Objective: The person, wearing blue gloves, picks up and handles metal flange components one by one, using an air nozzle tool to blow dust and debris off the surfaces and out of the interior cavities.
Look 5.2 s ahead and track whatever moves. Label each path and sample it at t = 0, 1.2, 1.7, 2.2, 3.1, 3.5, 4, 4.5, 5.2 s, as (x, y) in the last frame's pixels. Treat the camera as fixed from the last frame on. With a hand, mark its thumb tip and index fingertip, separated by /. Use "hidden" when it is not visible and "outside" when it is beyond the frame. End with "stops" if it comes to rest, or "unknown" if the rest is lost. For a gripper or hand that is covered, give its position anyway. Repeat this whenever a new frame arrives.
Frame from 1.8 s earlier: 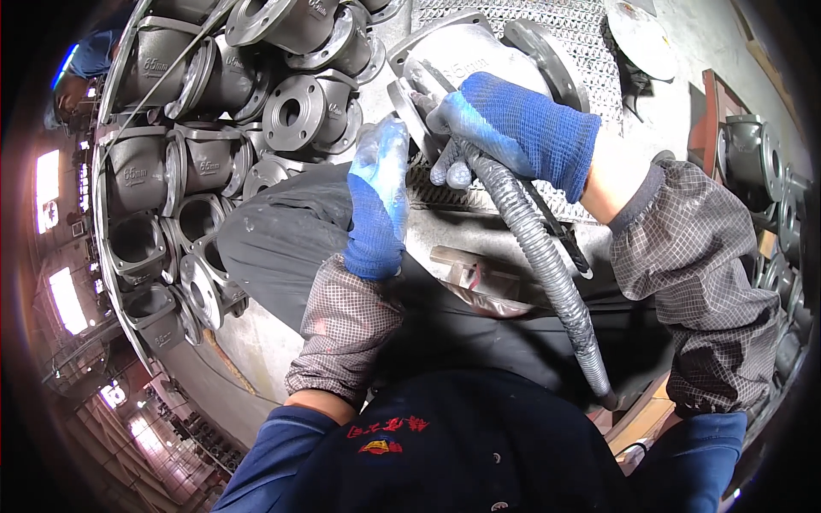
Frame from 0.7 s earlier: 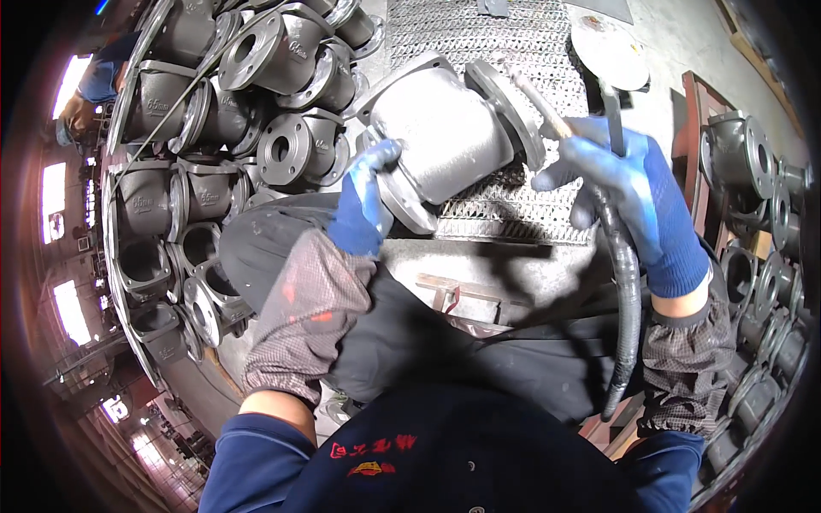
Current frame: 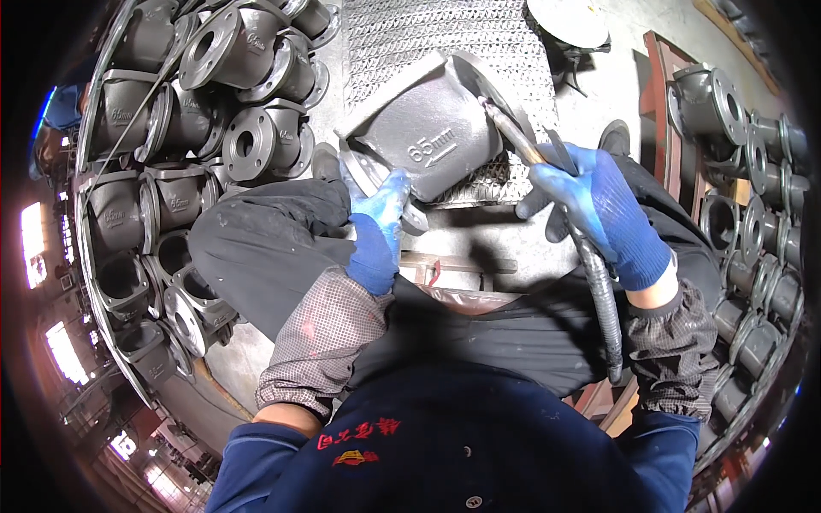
grey cast metal flanged valve body: (430, 135) (425, 129) (412, 115) (409, 114) (392, 120) (406, 138) (417, 135) stops
pneumatic tool with grey hose: (541, 169) (541, 192) (549, 71) (522, 99) (408, 181) (382, 218) (457, 221) (464, 224) (460, 209)
left hand: (399, 182)/(405, 172) (395, 165)/(384, 148) (337, 118)/(350, 103) (325, 124)/(337, 105) (316, 108)/(324, 82) (312, 97)/(343, 83) (332, 90)/(343, 69) (321, 80)/(347, 64) (330, 75)/(352, 69)
right hand: (541, 169)/(532, 171) (539, 199)/(528, 178) (532, 55)/(535, 47) (498, 75)/(502, 78) (405, 181)/(392, 184) (373, 211)/(360, 225) (450, 230)/(433, 195) (463, 236)/(444, 204) (457, 212)/(440, 198)

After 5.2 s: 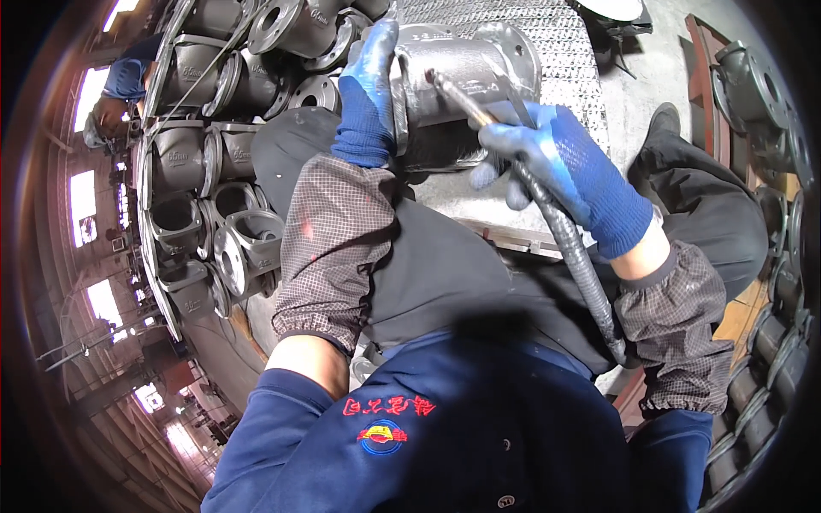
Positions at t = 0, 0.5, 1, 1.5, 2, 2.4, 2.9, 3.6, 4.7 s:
grey cast metal flanged valve body: (459, 80) (456, 66) (454, 66) (453, 63) (447, 61) (447, 58) (447, 54) (445, 59) (426, 61)
pneumatic tool with grey hose: (494, 133) (454, 150) (464, 156) (542, 121) (525, 122) (529, 119) (530, 116) (527, 118) (514, 127)
left hand: (385, 28)/(405, 28) (364, 15)/(385, 12) (365, 15)/(386, 10) (372, 18)/(381, 11) (365, 10)/(371, 6) unknown
right hand: (487, 128)/(478, 128) (444, 151)/(439, 132) (459, 156)/(449, 146) (532, 117)/(535, 97) (513, 125)/(520, 102) (518, 114)/(525, 85) (518, 112)/(526, 84) (517, 117)/(519, 100) (506, 129)/(512, 101)

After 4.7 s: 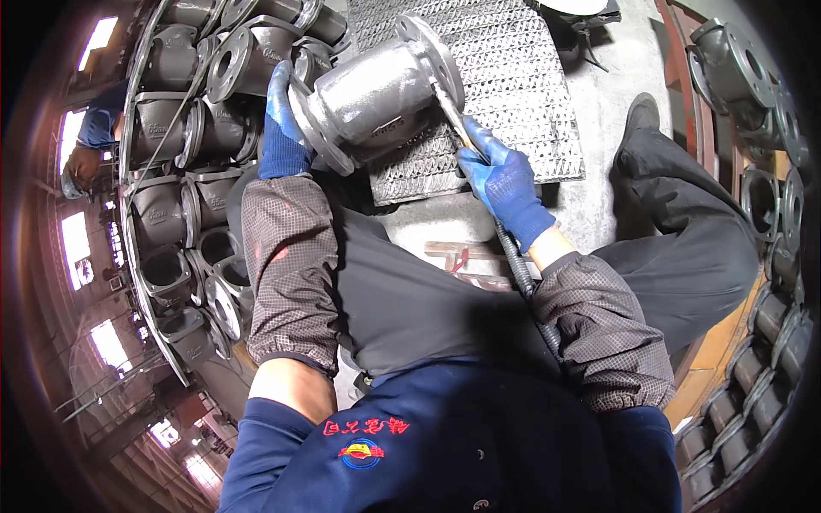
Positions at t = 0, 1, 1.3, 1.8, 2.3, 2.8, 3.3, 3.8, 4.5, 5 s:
pneumatic tool with grey hose: (472, 150) (461, 151) (461, 144) (461, 149) (453, 128) (465, 152) (468, 152) (462, 159) (472, 141) (387, 169)
right hand: (465, 153)/(468, 122) (449, 148)/(452, 131) (453, 143)/(450, 131) (449, 150)/(455, 129) (443, 128)/(445, 106) (454, 153)/(455, 130) (461, 157)/(462, 132) (451, 164)/(453, 142) (465, 147)/(465, 125) (379, 169)/(377, 150)

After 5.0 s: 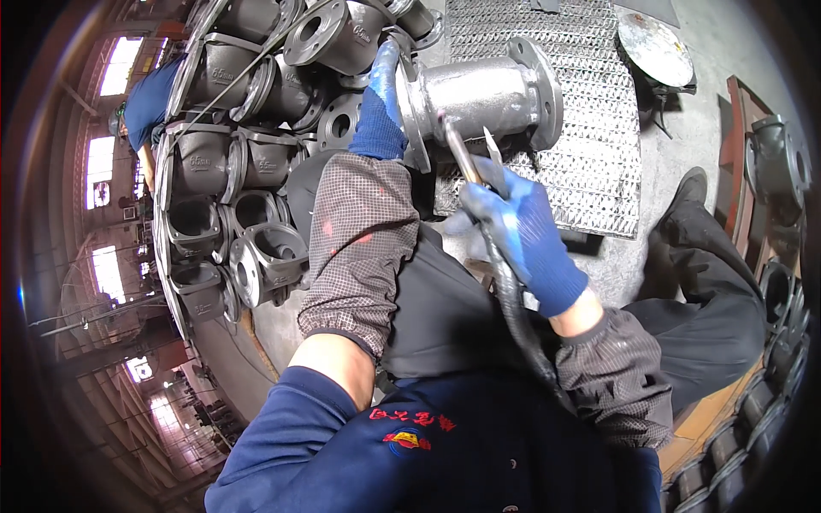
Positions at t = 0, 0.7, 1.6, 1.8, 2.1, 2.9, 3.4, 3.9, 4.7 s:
grey cast metal flanged valve body: (477, 100) (471, 100) (471, 104) (472, 104) (473, 103) (491, 102) (502, 120) (516, 118) (521, 148)
pneumatic tool with grey hose: (477, 185) (453, 182) (464, 174) (463, 169) (454, 171) (497, 165) (543, 171) (528, 153) (607, 210)
left hand: (390, 44)/(415, 42) (381, 51)/(407, 42) (377, 62)/(401, 68) (377, 64)/(400, 71) (376, 62)/(400, 70) (407, 51)/(416, 40) (443, 100)/(417, 62) (461, 104)/(448, 60) (452, 145)/(457, 125)
right hand: (474, 184)/(469, 163) (452, 179)/(439, 167) (458, 179)/(452, 149) (456, 177)/(452, 144) (451, 176)/(450, 139) (488, 169)/(488, 136) (543, 182)/(532, 151) (526, 164)/(514, 133) (601, 174)/(598, 167)

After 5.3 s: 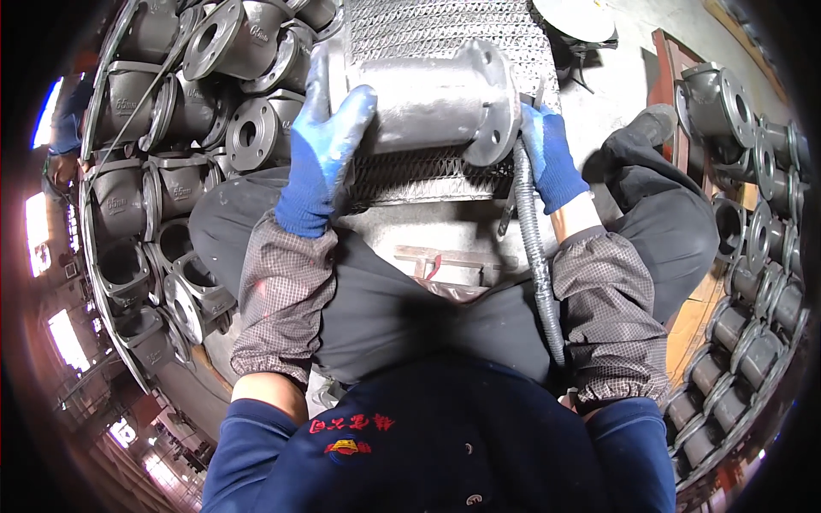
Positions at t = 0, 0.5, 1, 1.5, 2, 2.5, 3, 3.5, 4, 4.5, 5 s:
grey cast metal flanged valve body: (421, 105) (410, 125) (386, 102) (369, 98) (366, 103) (380, 84) (387, 63) (373, 64) (371, 69) (372, 69) (379, 70)
pneumatic tool with grey hose: (522, 139) (521, 141) (506, 102) (487, 89) (447, 108) (468, 170) (507, 148) (481, 112) (476, 103) (500, 133) (486, 112)
left hand: (369, 103)/(334, 56) (340, 117)/(337, 74) (291, 30)/(315, 28) (257, 48)/(292, 36) (276, 47)/(303, 42) (279, 20)/(301, 25) (294, 15)/(312, 9) (291, 23)/(304, 18) (285, 26)/(307, 24) (285, 25)/(298, 21) (294, 20)/(310, 15)
right hand: (512, 99)/(500, 99) (508, 102)/(498, 111) (502, 77)/(489, 90) (482, 84)/(479, 73) (441, 109)/(427, 108) (465, 177)/(452, 162) (508, 151)/(498, 122) (473, 113)/(463, 100) (470, 105)/(467, 82) (498, 137)/(486, 119) (483, 116)/(471, 107)

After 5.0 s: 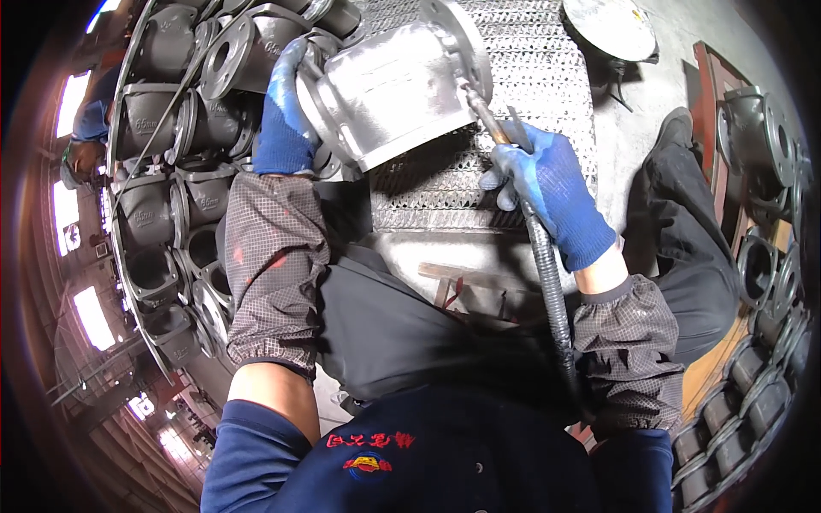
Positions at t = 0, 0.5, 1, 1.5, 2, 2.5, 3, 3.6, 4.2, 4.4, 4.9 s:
grey cast metal flanged valve body: (395, 92) (420, 81) (436, 80) (445, 84) (476, 90) (531, 133) (508, 148) (388, 163) (409, 150) (409, 147) (403, 145)
pneumatic tool with grey hose: (505, 146) (539, 141) (509, 146) (561, 68) (650, 82) (641, 107) (610, 109) (494, 113) (549, 109) (586, 150) (565, 192)
left hand: (298, 43)/(318, 34) (318, 24)/(341, 22) (348, 19)/(358, 18) (359, 9)/(371, 16) (476, 25)/outside (581, 225)/(614, 141) (399, 74)/(440, 63) (302, 90)/(334, 94) (351, 70)/(342, 64) (351, 69)/(347, 61) (347, 69)/(339, 56)
right hand: (501, 153)/(491, 138) (538, 141)/(527, 123) (511, 161)/(497, 129) (553, 59)/(541, 37) (655, 72)/(623, 64) (641, 93)/(625, 84) (622, 90)/(577, 77) (484, 103)/(482, 117) (541, 102)/(531, 92) (581, 154)/(569, 121) (558, 205)/(545, 160)

